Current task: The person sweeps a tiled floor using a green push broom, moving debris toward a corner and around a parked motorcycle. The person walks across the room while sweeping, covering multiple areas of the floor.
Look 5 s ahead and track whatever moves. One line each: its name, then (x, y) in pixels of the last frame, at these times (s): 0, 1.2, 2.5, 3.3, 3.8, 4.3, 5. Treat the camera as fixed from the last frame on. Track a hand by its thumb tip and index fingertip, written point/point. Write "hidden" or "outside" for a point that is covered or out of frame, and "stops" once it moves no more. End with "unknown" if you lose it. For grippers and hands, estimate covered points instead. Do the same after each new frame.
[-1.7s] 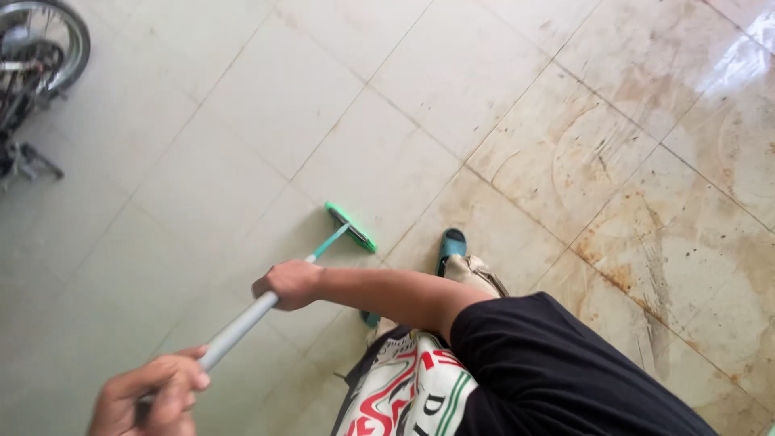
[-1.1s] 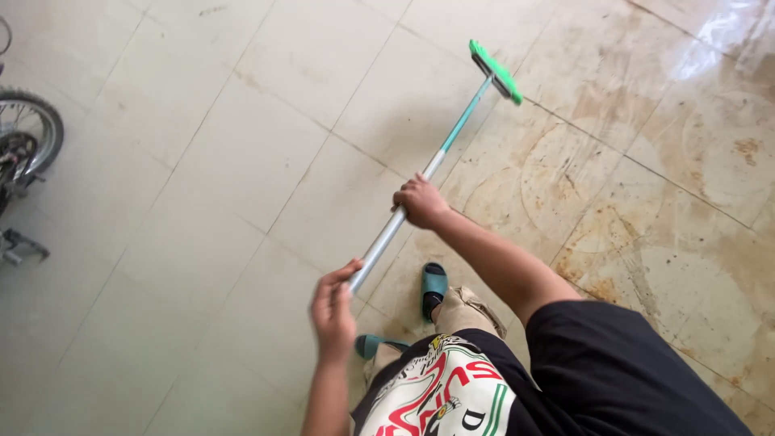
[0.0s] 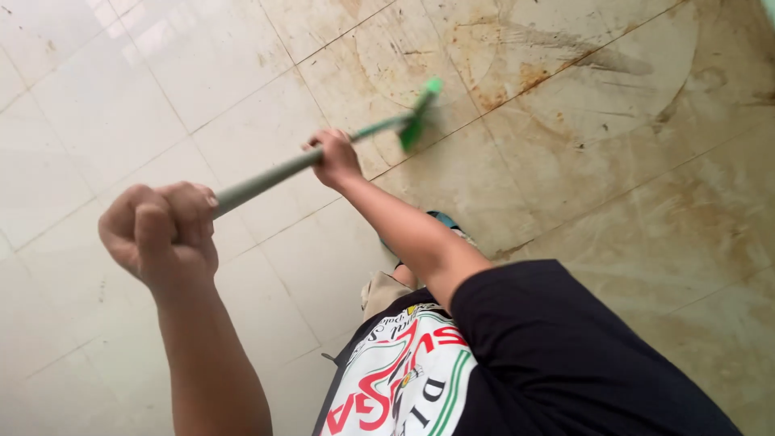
green push broom: (354, 137) (290, 100) outside (663, 152) outside outside outside
left hand: (171, 195)/(173, 237) (224, 209)/(216, 230) outside (629, 28)/(608, 54) outside outside outside
right hand: (308, 146)/(313, 151) (248, 129)/(257, 120) (421, 24)/(414, 25) (571, 163)/(576, 152) outside (644, 42)/(642, 25) outside

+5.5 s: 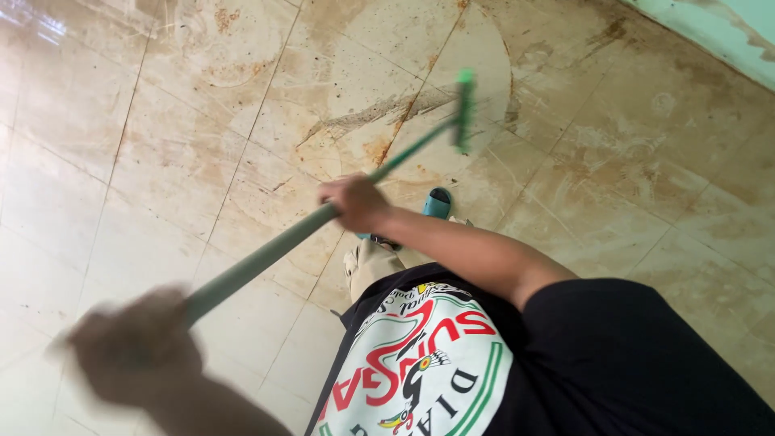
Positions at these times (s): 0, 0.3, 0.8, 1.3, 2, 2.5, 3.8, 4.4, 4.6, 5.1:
green push broom: (374, 178) (558, 179) (381, 108) (392, 84) outside outside outside (661, 91) (646, 85) outside
left hand: (106, 335)/(134, 339) (388, 174)/(398, 204) (151, 122)/(175, 153) (176, 126)/(188, 139) outside outside (388, 23)/(411, 56) (523, 33)/(522, 59) outside/(552, 24) outside
right hand: (323, 207)/(326, 212) (504, 191)/(501, 182) (343, 141)/(333, 140) (341, 108)/(327, 110) (763, 133)/(765, 130) (556, 35)/(549, 17) (443, 30)/(434, 29) (579, 123)/(573, 108) (566, 113)/(557, 93) outside

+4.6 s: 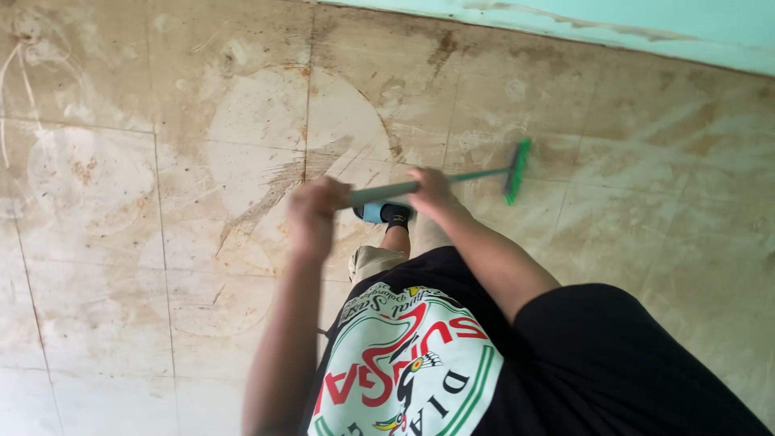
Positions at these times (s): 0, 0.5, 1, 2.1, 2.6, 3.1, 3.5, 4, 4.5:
green push broom: (452, 179) (225, 151) (412, 72) (299, 85) (70, 134) (230, 140) (192, 132) (4, 203) (183, 90)
left hand: (327, 187)/(338, 205) outside (241, 134)/(252, 161) (109, 170)/(132, 192) outside (41, 287)/(67, 300) outside/(18, 246) outside outside/(16, 196)
right hand: (414, 192)/(401, 176) (199, 198)/(190, 201) (385, 115)/(384, 120) (308, 122)/(305, 121) (110, 188)/(100, 190) (240, 183)/(232, 181) (200, 169)/(201, 174) (64, 245)/(62, 249) (224, 133)/(223, 128)

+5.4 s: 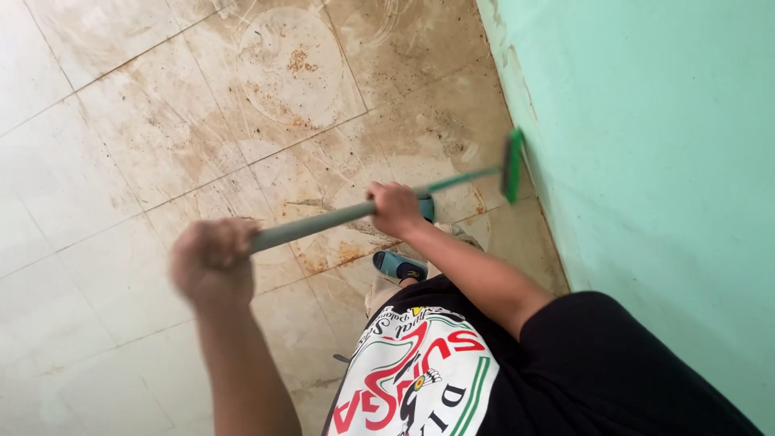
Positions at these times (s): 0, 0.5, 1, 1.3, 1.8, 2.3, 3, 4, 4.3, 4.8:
green push broom: (420, 191) (318, 132) (407, 215) (387, 233) (218, 308) (302, 382) (146, 365) (93, 340) (264, 320) (341, 178)
left hand: (202, 232)/(214, 263) (137, 247)/(145, 291) (206, 301)/(219, 325) (219, 289)/(228, 311) outside (218, 418)/(217, 435) outside outside (67, 429)/(92, 431) (180, 216)/(183, 241)
right hand: (371, 204)/(370, 206) (285, 155)/(276, 155) (372, 233)/(365, 227) (362, 239)/(351, 236) (224, 288)/(222, 287) (332, 352)/(338, 349) (178, 322)/(171, 322) (104, 315)/(106, 308) (269, 300)/(260, 293) (337, 182)/(327, 166)

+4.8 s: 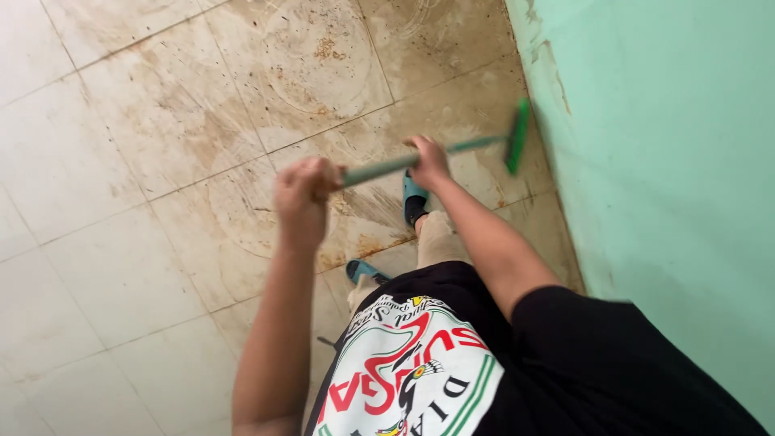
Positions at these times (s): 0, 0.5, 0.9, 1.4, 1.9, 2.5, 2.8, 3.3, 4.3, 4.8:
green push broom: (448, 150) (388, 76) (467, 83) outside outside outside outside outside outside outside
left hand: (322, 172)/(321, 199) (189, 208)/(222, 239) (311, 71)/(317, 109) outside outside outside outside outside outside outside
right hand: (412, 163)/(403, 146) (344, 131)/(331, 123) (423, 116)/(419, 109) (287, 20)/(279, 7) (343, 19)/(341, 16) outside outside outside outside outside

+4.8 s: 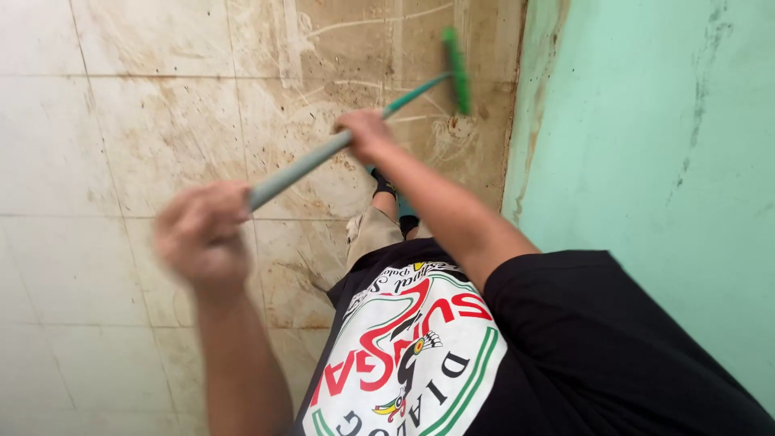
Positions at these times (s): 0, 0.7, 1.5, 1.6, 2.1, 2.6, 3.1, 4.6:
green push broom: (384, 114) (390, 70) outside outside outside outside outside outside
left hand: (213, 208)/(235, 237) (181, 76)/(200, 108) outside outside outside outside outside outside
right hand: (351, 143)/(340, 136) (350, 105)/(348, 111) (420, 32)/(412, 21) (399, 13)/(387, 2) outside outside outside outside

